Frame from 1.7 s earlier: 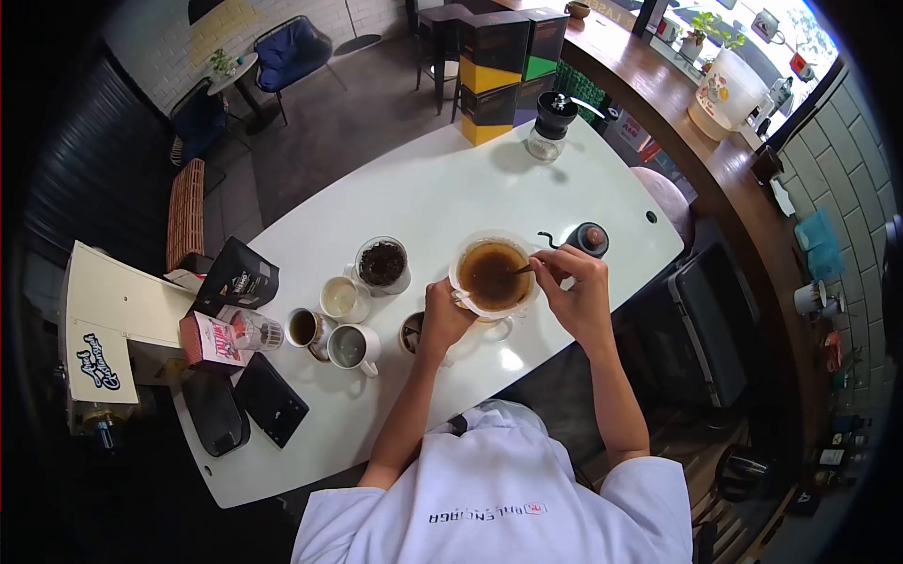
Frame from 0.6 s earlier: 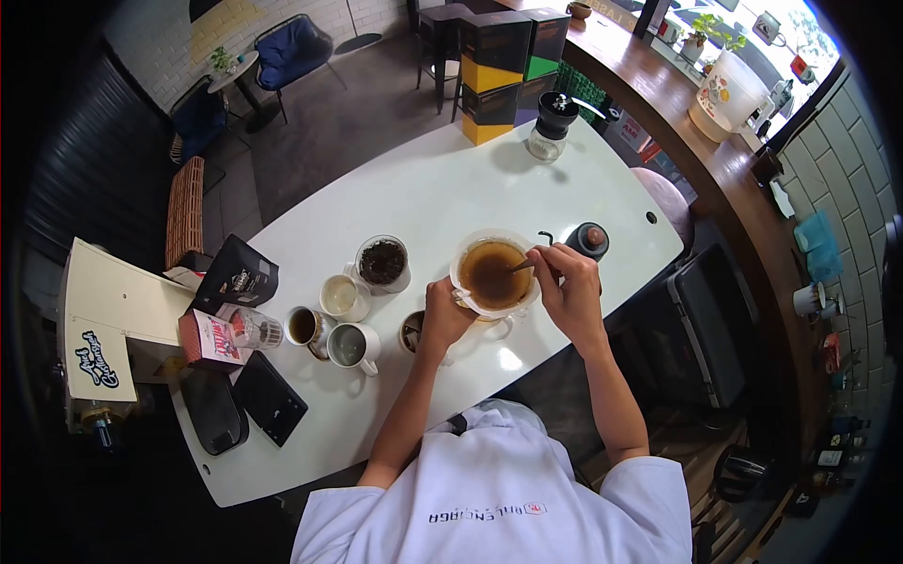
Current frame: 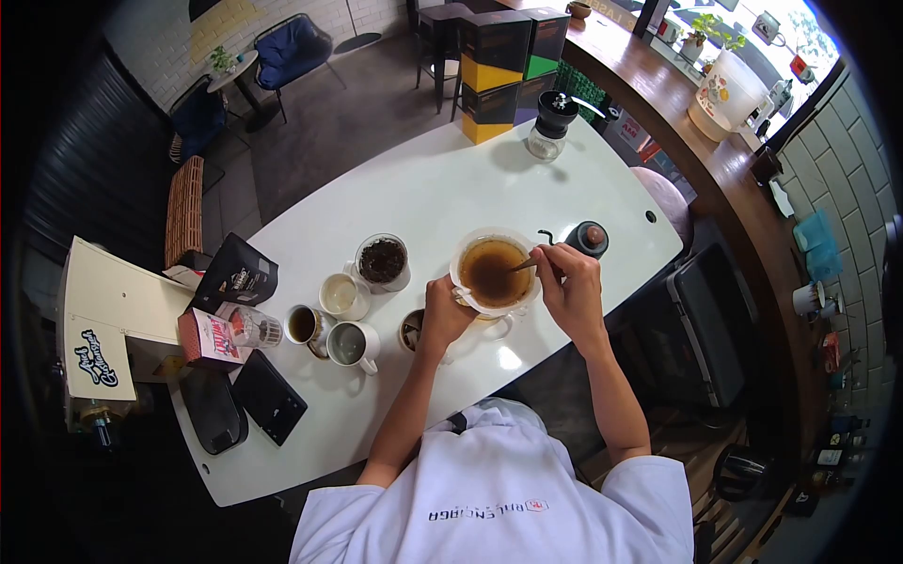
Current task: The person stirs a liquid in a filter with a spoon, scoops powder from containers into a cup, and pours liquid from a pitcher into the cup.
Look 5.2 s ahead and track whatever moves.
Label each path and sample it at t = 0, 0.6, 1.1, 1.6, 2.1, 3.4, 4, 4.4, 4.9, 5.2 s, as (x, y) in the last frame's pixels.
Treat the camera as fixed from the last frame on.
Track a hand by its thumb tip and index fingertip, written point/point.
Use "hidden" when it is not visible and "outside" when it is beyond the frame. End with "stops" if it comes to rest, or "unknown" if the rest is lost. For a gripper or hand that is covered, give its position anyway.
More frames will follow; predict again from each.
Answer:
right hand: (537, 250)/(536, 252) (548, 244)/(543, 251) (555, 246)/(544, 258) (561, 240)/(549, 246) (548, 249)/(540, 256) (546, 254)/(536, 259) (551, 249)/(542, 249) (544, 255)/(535, 259) (557, 248)/(545, 249) (550, 252)/(540, 251)

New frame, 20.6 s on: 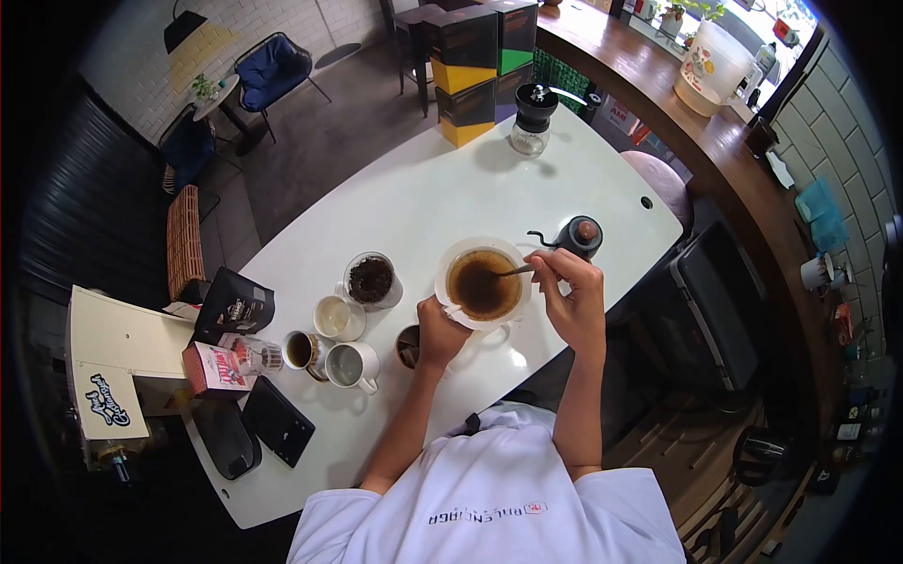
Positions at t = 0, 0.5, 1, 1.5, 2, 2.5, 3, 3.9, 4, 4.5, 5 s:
metal spoon: (515, 271) (517, 280) (518, 275) (516, 274) (517, 274) (515, 279) (504, 295) (506, 288) (504, 283) stops
right hand: (532, 261)/(529, 258) (530, 267)/(527, 266) (529, 265)/(527, 261) (535, 264)/(529, 261) (529, 264)/(526, 260) (534, 268)/(525, 267) (534, 298)/(529, 286) (520, 292)/(515, 280) (523, 290)/(517, 278) (531, 276)/(523, 267) (523, 284)/(518, 272)

